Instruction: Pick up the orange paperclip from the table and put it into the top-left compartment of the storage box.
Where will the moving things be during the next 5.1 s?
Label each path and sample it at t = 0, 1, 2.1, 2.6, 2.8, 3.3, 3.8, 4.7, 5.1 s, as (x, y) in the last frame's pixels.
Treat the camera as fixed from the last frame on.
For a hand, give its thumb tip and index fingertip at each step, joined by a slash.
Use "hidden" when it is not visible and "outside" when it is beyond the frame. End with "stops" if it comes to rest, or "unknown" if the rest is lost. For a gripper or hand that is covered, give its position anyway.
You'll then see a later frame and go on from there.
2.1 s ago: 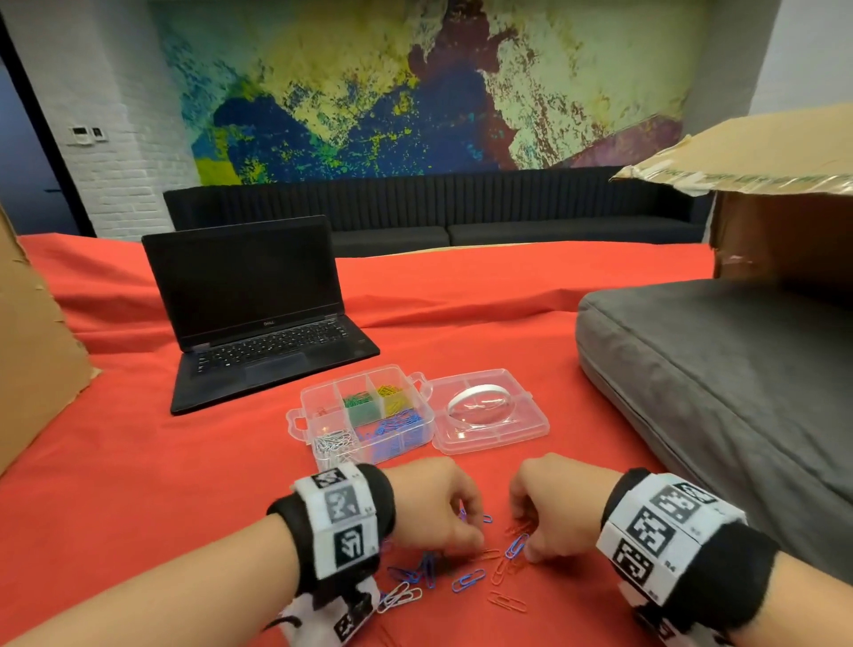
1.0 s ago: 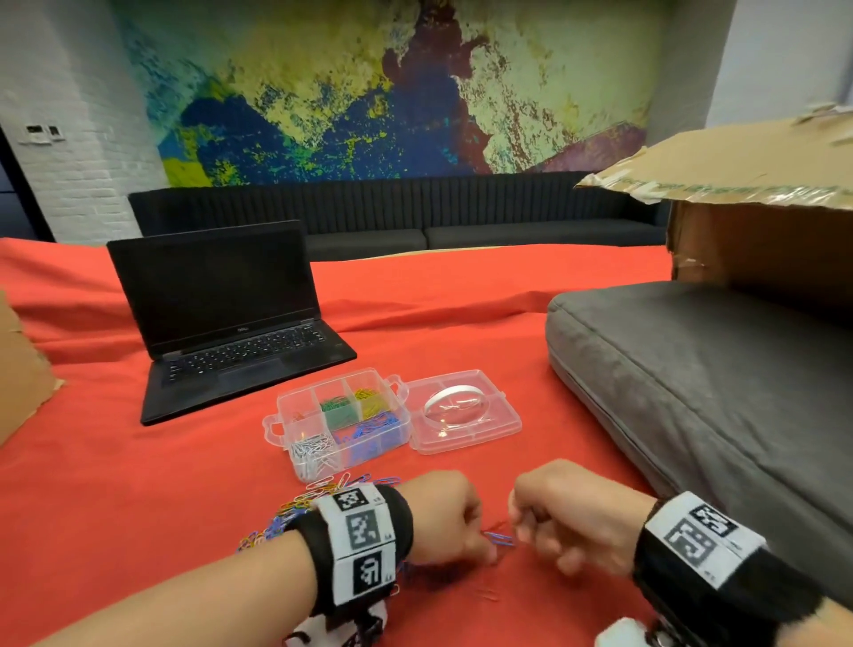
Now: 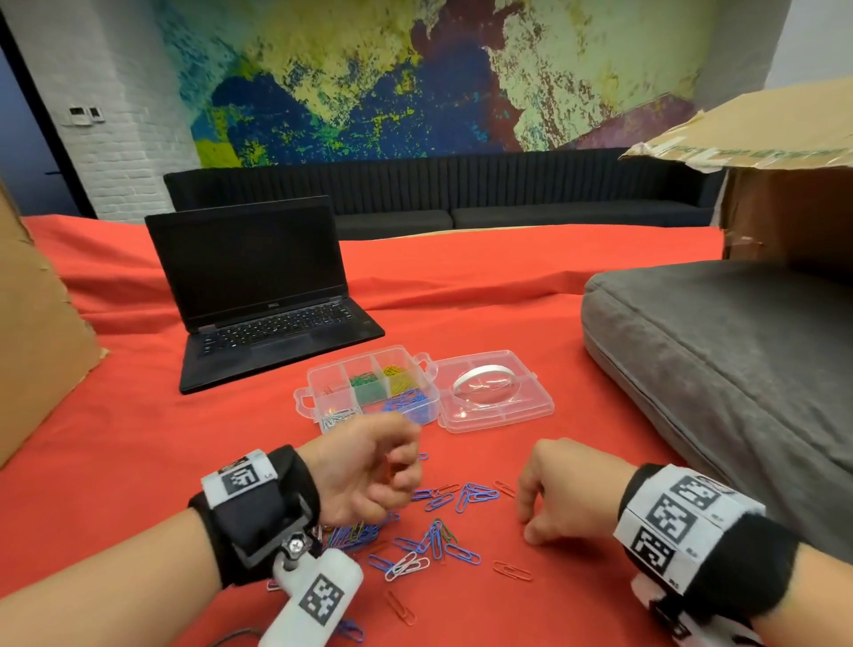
bunch of orange paperclips: hidden hidden hidden (516, 436) (525, 438) (497, 435) (471, 433) hidden hidden
left hand: (425, 433)/(396, 454) (387, 562)/(385, 568) (439, 538)/(446, 525) (443, 498)/(438, 488) (440, 493)/(443, 482) (359, 445)/(348, 431) (332, 441)/(299, 469) (293, 515)/(291, 509) (291, 492)/(282, 494)
right hand: (516, 525)/(511, 510) (533, 551)/(527, 548) (505, 494)/(517, 479) (518, 458)/(520, 455) (528, 432)/(512, 428) (441, 487)/(434, 483) (469, 425)/(460, 426) (398, 490)/(347, 507) (402, 488)/(364, 507)

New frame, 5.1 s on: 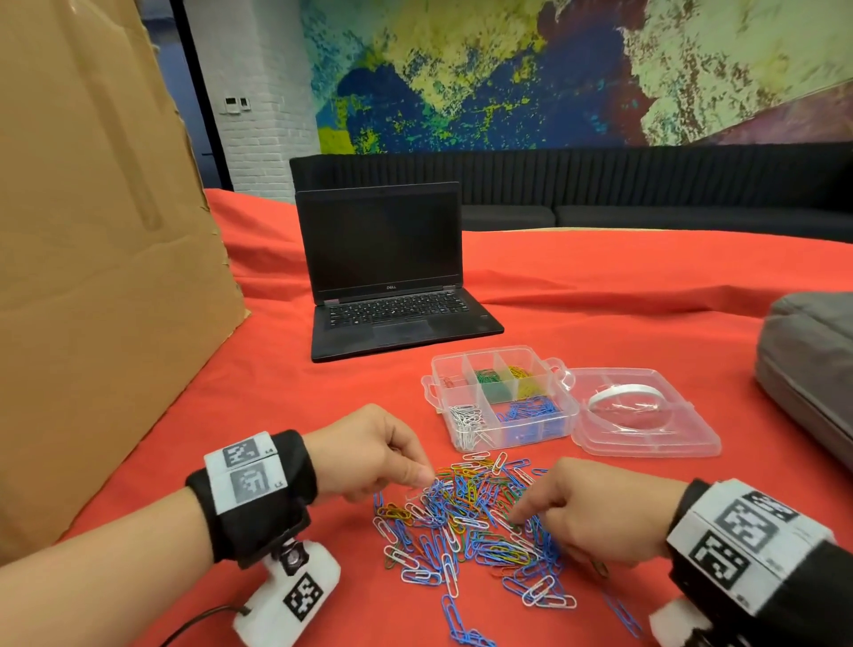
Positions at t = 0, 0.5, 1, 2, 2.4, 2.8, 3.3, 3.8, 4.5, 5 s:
bunch of orange paperclips: hidden (430, 458) (411, 426) hidden hidden hidden (432, 443) hidden hidden (434, 422)
bunch of orange paperclips: hidden hidden hidden (569, 432) (576, 439) (583, 446) (593, 455) hidden hidden hidden
left hand: (429, 483)/(423, 484) (417, 455)/(411, 450) (405, 408)/(399, 418) (467, 485)/(469, 492) (453, 464)/(457, 469) (448, 444)/(437, 447) (465, 393)/(448, 425) (487, 479)/(490, 472) (472, 452)/(463, 458) (466, 381)/(453, 413)
right hand: (548, 507)/(500, 516) (530, 482)/(496, 490) (497, 499)/(494, 491) (553, 425)/(563, 428) (510, 480)/(529, 495) (528, 506)/(540, 502) (584, 438)/(579, 433) (537, 484)/(508, 487) (533, 468)/(516, 469) (525, 502)/(515, 496)

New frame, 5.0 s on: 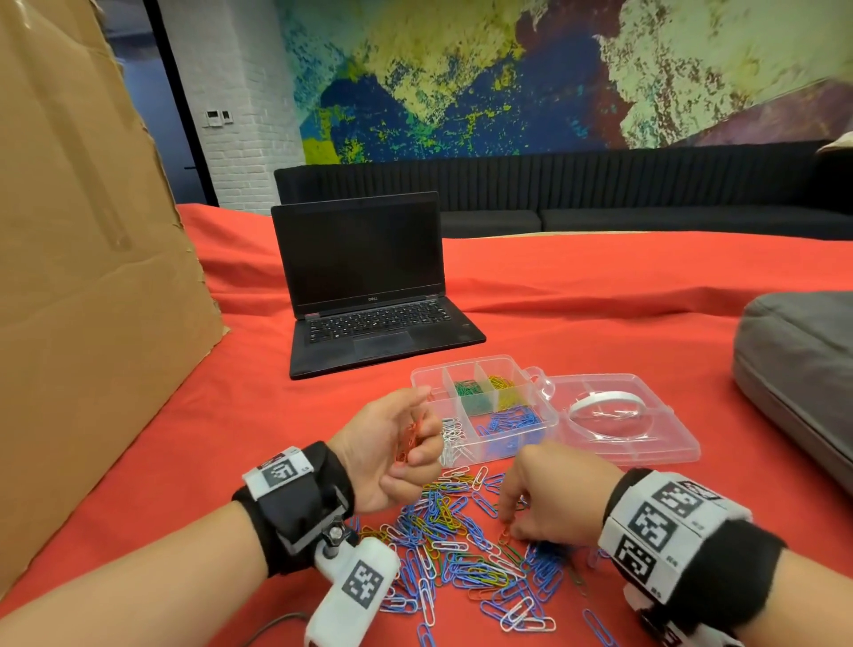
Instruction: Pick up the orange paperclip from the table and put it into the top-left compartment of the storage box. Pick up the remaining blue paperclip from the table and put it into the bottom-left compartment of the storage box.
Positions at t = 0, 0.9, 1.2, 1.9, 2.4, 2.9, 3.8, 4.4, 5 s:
bunch of orange paperclips: (409, 439) hidden hidden (435, 379) (429, 386) stops
left hand: (439, 396)/(426, 430) (456, 477)/(455, 479) (454, 477)/(453, 473) (439, 369)/(430, 376) (438, 339)/(438, 364) (439, 331)/(437, 351) (404, 397)/(408, 393) (381, 410)/(375, 404) (466, 514)/(470, 485)
right hand: (503, 519)/(493, 512) (490, 495)/(487, 506) (492, 509)/(492, 511) (496, 403)/(517, 409) (485, 366)/(499, 366) (487, 368)/(503, 368) (437, 317)/(411, 326) (567, 417)/(542, 425) (598, 519)/(560, 493)

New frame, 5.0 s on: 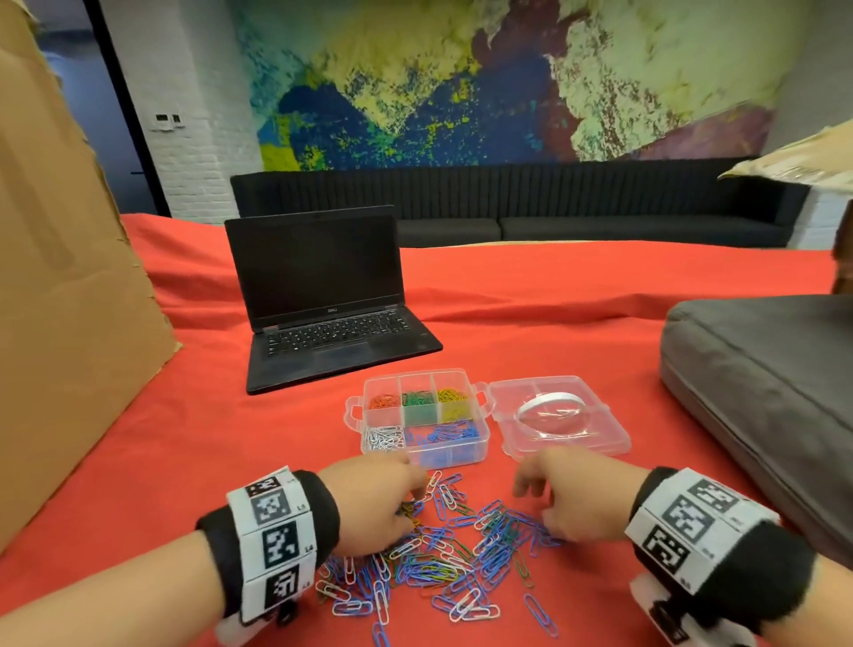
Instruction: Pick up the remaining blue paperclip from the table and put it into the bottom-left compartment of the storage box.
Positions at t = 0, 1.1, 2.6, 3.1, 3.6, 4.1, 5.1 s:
bunch of blue paperclips: hidden (520, 522) (408, 483) (426, 497) (443, 510) (397, 456) hidden
bunch of blue paperclips: hidden (633, 501) (548, 487) (554, 476) (560, 464) (568, 473) (582, 491)
left hand: (419, 518)/(425, 490) (517, 508)/(507, 511) (421, 474)/(419, 475) (464, 527)/(449, 522) (452, 497)/(439, 503) (411, 437)/(408, 443) (484, 494)/(478, 487)
right hand: (539, 513)/(507, 492) (605, 475)/(612, 484) (532, 478)/(523, 477) (530, 526)/(541, 544) (563, 445)/(558, 455) (466, 535)/(463, 523) (550, 441)/(554, 469)

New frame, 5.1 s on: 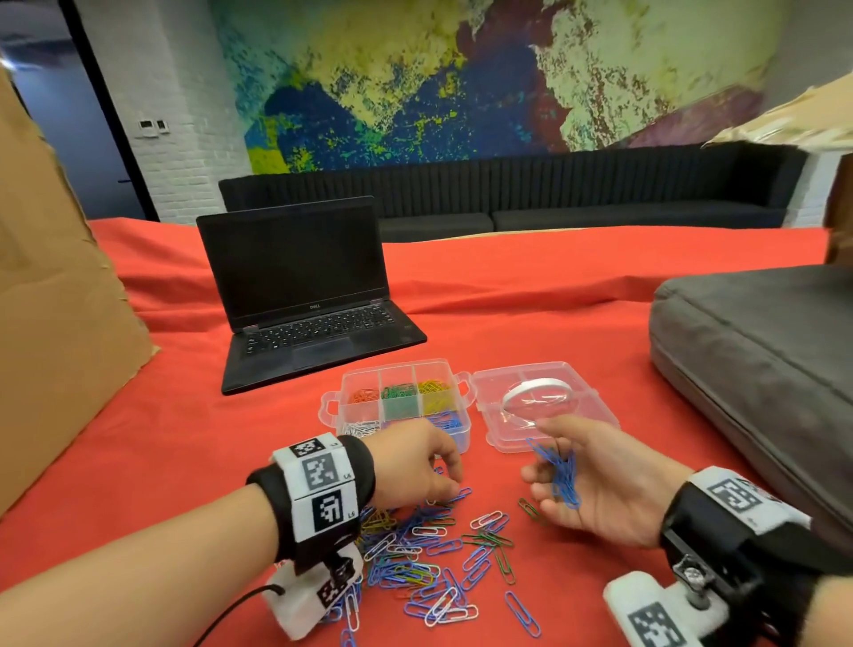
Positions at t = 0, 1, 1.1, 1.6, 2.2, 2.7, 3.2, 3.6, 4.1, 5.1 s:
bunch of blue paperclips: hidden (393, 468) (391, 469) (383, 474) (372, 480) hidden hidden hidden hidden (368, 605)
bunch of blue paperclips: (562, 476) hidden hidden (570, 584) (544, 508) (555, 526) (568, 545) (580, 563) hidden hidden
left hand: (463, 485)/(458, 477) (424, 442)/(410, 456) (457, 462)/(435, 487) (466, 542)/(462, 552) (388, 481)/(388, 473) (475, 551)/(449, 547) (448, 544)/(440, 550) (421, 503)/(409, 508) (378, 580)/(344, 602) (374, 623)/(366, 620)
right hand: (530, 426)/(533, 455) (494, 544)/(526, 538) (509, 601)/(536, 578) (569, 636)/(581, 633) (506, 501)/(517, 500) (513, 527)/(527, 535) (553, 568)/(573, 562) (547, 563)/(550, 558) (475, 593)/(448, 629) (482, 592)/(432, 620)

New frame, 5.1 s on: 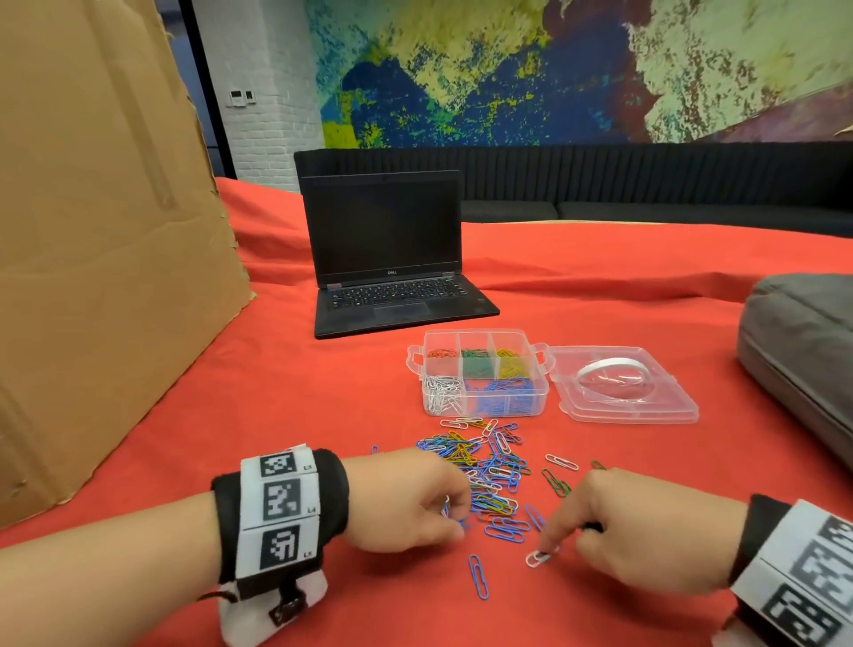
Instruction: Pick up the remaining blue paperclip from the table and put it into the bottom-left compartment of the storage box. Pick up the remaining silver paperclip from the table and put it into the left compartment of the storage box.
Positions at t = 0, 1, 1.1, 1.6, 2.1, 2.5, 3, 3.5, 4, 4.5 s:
bunch of blue paperclips: (456, 518) (460, 503) (460, 484) (457, 398) (467, 344) (469, 341) (495, 382) stops
bunch of blue paperclips: hidden hidden (527, 531) (603, 372) (560, 356) (535, 347) (507, 382) stops
silver paperclip: (561, 462) (561, 462) (561, 462) (561, 462) (561, 462) (561, 462) (561, 462) (561, 462) (584, 470) (664, 480)
left hand: (464, 530)/(456, 528) (475, 532)/(474, 529) (484, 573)/(491, 543) (481, 412)/(470, 420) (479, 324)/(488, 337) (470, 298)/(489, 333) (474, 293)/(493, 338) (474, 384)/(470, 392) (507, 455)/(511, 453) (552, 505)/(547, 515)
right hand: (566, 519)/(515, 537) (533, 520)/(541, 516) (552, 522)/(557, 530) (560, 399)/(582, 399) (528, 337)/(529, 349) (527, 309)/(514, 335) (522, 300)/(510, 338) (554, 435)/(547, 428) (584, 476)/(577, 467) (637, 454)/(627, 456)

